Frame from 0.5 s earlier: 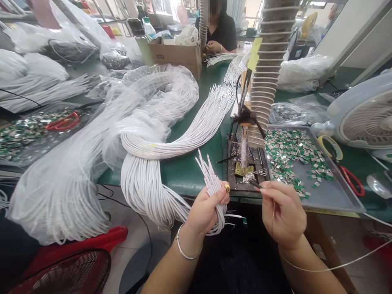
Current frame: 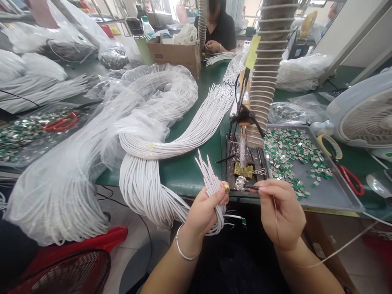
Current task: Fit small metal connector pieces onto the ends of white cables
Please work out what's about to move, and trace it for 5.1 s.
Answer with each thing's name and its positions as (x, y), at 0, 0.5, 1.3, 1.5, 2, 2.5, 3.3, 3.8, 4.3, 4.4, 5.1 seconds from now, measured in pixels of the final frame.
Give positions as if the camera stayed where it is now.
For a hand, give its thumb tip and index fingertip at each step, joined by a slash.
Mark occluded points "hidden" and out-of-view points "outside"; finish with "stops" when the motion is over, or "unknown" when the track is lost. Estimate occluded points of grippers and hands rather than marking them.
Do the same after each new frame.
handful of white cables: (213, 185) (213, 186) (215, 186) (215, 187) (217, 187) (222, 186) (224, 183) (224, 183) (224, 180) (223, 179) (226, 176)
thin solder wire: (318, 263) (324, 275) (343, 260) (339, 254) (334, 263) (336, 264) (319, 260) (316, 255) (313, 251) (316, 258) (313, 245)
green and silver connector: hidden hidden hidden hidden (276, 167) (258, 186) (246, 185) (245, 185) (245, 182) (244, 181) (246, 177)
left hand: (228, 189)/(226, 187) (229, 189)/(227, 188) (228, 191)/(229, 186) (227, 190)/(228, 186) (234, 192)/(231, 188) (240, 186)/(237, 190) (244, 186)/(242, 188) (243, 186)/(240, 186) (241, 183)/(239, 183) (240, 183)/(238, 182) (241, 179)/(240, 178)
right hand: (261, 191)/(258, 191) (255, 185)/(249, 183) (276, 175)/(271, 174) (273, 172)/(270, 175) (282, 173)/(276, 169) (264, 191)/(261, 190) (252, 190)/(249, 189) (251, 191)/(247, 188) (260, 197)/(256, 184) (259, 197)/(255, 187) (253, 189)/(246, 184)

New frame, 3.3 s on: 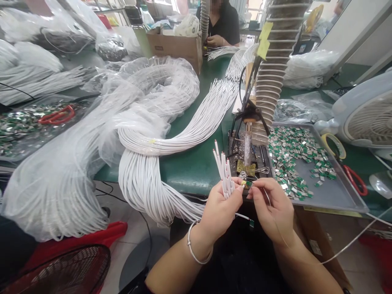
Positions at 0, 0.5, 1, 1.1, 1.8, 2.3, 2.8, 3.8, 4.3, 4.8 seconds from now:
handful of white cables: (227, 181) (227, 181) (226, 178) (226, 177) (228, 174) (228, 174) (228, 178) (228, 172) (228, 174) (230, 179)
thin solder wire: (325, 261) (322, 256) (320, 252) (322, 260) (320, 247) (318, 244) (321, 249) (320, 253) (322, 254) (326, 256)
green and silver connector: (249, 184) (248, 183) (248, 180) (247, 180) (250, 176) (250, 176) (250, 181) (250, 176) (249, 180) (248, 186)
left hand: (248, 184)/(244, 186) (246, 185)/(243, 184) (244, 181)/(242, 182) (243, 181)/(241, 180) (245, 177)/(243, 176) (245, 177)/(244, 176) (246, 182)/(244, 183) (248, 177)/(244, 178) (246, 179)/(243, 181) (245, 185)/(246, 191)
right hand: (255, 189)/(252, 188) (254, 189)/(250, 186) (264, 195)/(260, 183) (262, 196)/(259, 185) (256, 187)/(249, 182) (256, 187)/(249, 182) (261, 190)/(252, 181) (259, 188)/(252, 179) (263, 192)/(254, 182) (256, 187)/(252, 187)

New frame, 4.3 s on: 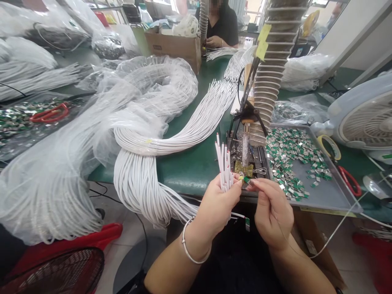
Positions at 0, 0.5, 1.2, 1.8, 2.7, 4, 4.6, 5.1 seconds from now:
handful of white cables: (225, 175) (228, 180) (226, 174) (226, 173) (231, 187) (221, 185) (228, 182) (227, 181)
thin solder wire: (318, 254) (322, 256) (322, 245) (321, 242) (321, 251) (344, 270) (328, 261) (324, 258)
green and silver connector: (247, 222) (244, 224) (244, 218) (245, 216) (246, 232) (245, 225) (251, 225) (249, 227)
green and silver connector: (247, 180) (246, 186) (243, 175) (243, 172) (241, 184) (274, 219) hidden hidden
green and silver connector: hidden hidden hidden hidden hidden (276, 173) (248, 183) (247, 181)
left hand: (244, 180)/(240, 181) (243, 186)/(244, 192) (243, 181)/(241, 183) (241, 179)/(240, 181) (246, 193)/(246, 209) (238, 188)/(231, 187) (242, 185)/(242, 186) (243, 186)/(243, 184)
right hand: (261, 193)/(251, 182) (254, 187)/(249, 188) (257, 188)/(251, 184) (255, 186)/(248, 182) (252, 197)/(243, 190) (284, 181)/(277, 176) (254, 184)/(253, 184) (255, 185)/(249, 182)

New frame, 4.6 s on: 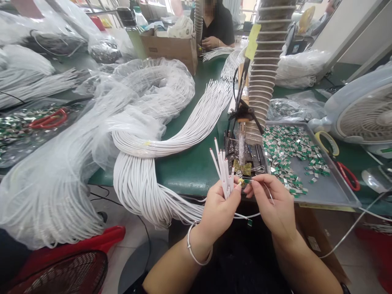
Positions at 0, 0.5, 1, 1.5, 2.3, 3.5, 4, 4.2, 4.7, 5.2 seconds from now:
handful of white cables: (226, 181) (225, 180) (224, 178) (225, 177) (226, 174) (226, 177) (223, 182) (223, 181) (224, 177) (224, 172)
thin solder wire: (325, 256) (321, 253) (318, 249) (314, 236) (312, 234) (313, 239) (321, 256) (316, 247) (316, 238) (314, 229)
green and silver connector: (250, 223) (248, 225) (248, 225) (250, 225) (250, 225) (249, 227) (244, 233) (242, 233) (243, 225) (244, 220)
green and silver connector: (246, 181) (245, 179) (244, 179) (244, 176) (246, 173) (244, 177) (242, 188) (241, 185) (240, 176) (239, 171)
left hand: (240, 184)/(240, 185) (241, 185)/(241, 183) (239, 183)/(240, 182) (240, 179)/(240, 179) (242, 178)/(241, 177) (241, 180)/(240, 178) (239, 187)/(238, 191) (240, 188)/(240, 194) (241, 184)/(239, 186) (240, 178)/(238, 184)
right hand: (252, 182)/(251, 182) (253, 183)/(247, 180) (258, 192)/(254, 186) (251, 186)/(245, 182) (251, 183)/(244, 179) (253, 188)/(246, 183) (249, 188)/(243, 189) (250, 190)/(242, 186) (254, 187)/(250, 184) (250, 184)/(246, 181)

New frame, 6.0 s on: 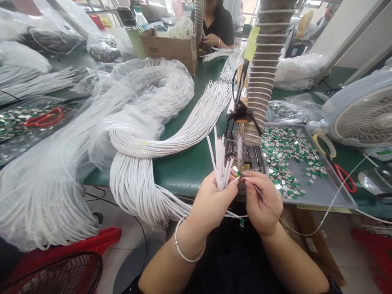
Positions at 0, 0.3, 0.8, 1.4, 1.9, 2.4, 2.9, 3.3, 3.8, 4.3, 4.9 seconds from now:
handful of white cables: (221, 173) (221, 176) (210, 186) (216, 189) (213, 191) (222, 193) (228, 198) (221, 194) (220, 193) (220, 192) (223, 186)
thin solder wire: (311, 234) (313, 235) (324, 241) (318, 272) (319, 267) (320, 263) (321, 254) outside (350, 258) (350, 270) (325, 263)
green and silver connector: (238, 172) (237, 174) (240, 187) hidden hidden hidden hidden hidden hidden hidden hidden
green and silver connector: hidden hidden hidden hidden hidden hidden hidden hidden hidden (283, 176) (245, 186)
left hand: (238, 179)/(237, 185) (237, 181)/(236, 184) (227, 185)/(235, 193) (233, 193)/(231, 193) (233, 191)/(232, 207) (240, 197)/(239, 202) (244, 201)/(243, 205) (236, 194)/(236, 196) (235, 194)/(235, 198) (234, 193)/(236, 195) (240, 187)/(238, 187)
right hand: (247, 184)/(242, 181) (251, 189)/(244, 184) (274, 195)/(265, 187) (251, 204)/(241, 201) (248, 200)/(241, 199) (243, 197)/(237, 199) (245, 200)/(244, 207) (264, 198)/(256, 190) (285, 181)/(281, 179) (286, 178)/(283, 177) (253, 190)/(249, 186)

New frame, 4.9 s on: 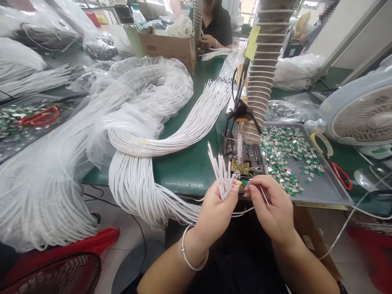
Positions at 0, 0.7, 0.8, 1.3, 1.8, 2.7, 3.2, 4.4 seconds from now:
handful of white cables: (224, 185) (223, 181) (223, 182) (215, 179) (214, 189) (198, 219) stops
thin solder wire: (323, 256) (316, 251) (317, 256) (322, 269) (306, 237) (328, 161) hidden (283, 209)
left hand: (240, 185)/(238, 185) (240, 182)/(238, 181) (238, 183)/(238, 182) (228, 181)/(228, 180) (230, 194)/(229, 194) (214, 227)/(216, 227) stops
right hand: (252, 188)/(249, 184) (256, 195)/(249, 181) (258, 198)/(255, 184) (257, 201)/(247, 194) (235, 216)/(229, 219) (212, 214)/(211, 208) (214, 207)/(213, 201) (214, 222)/(213, 220)

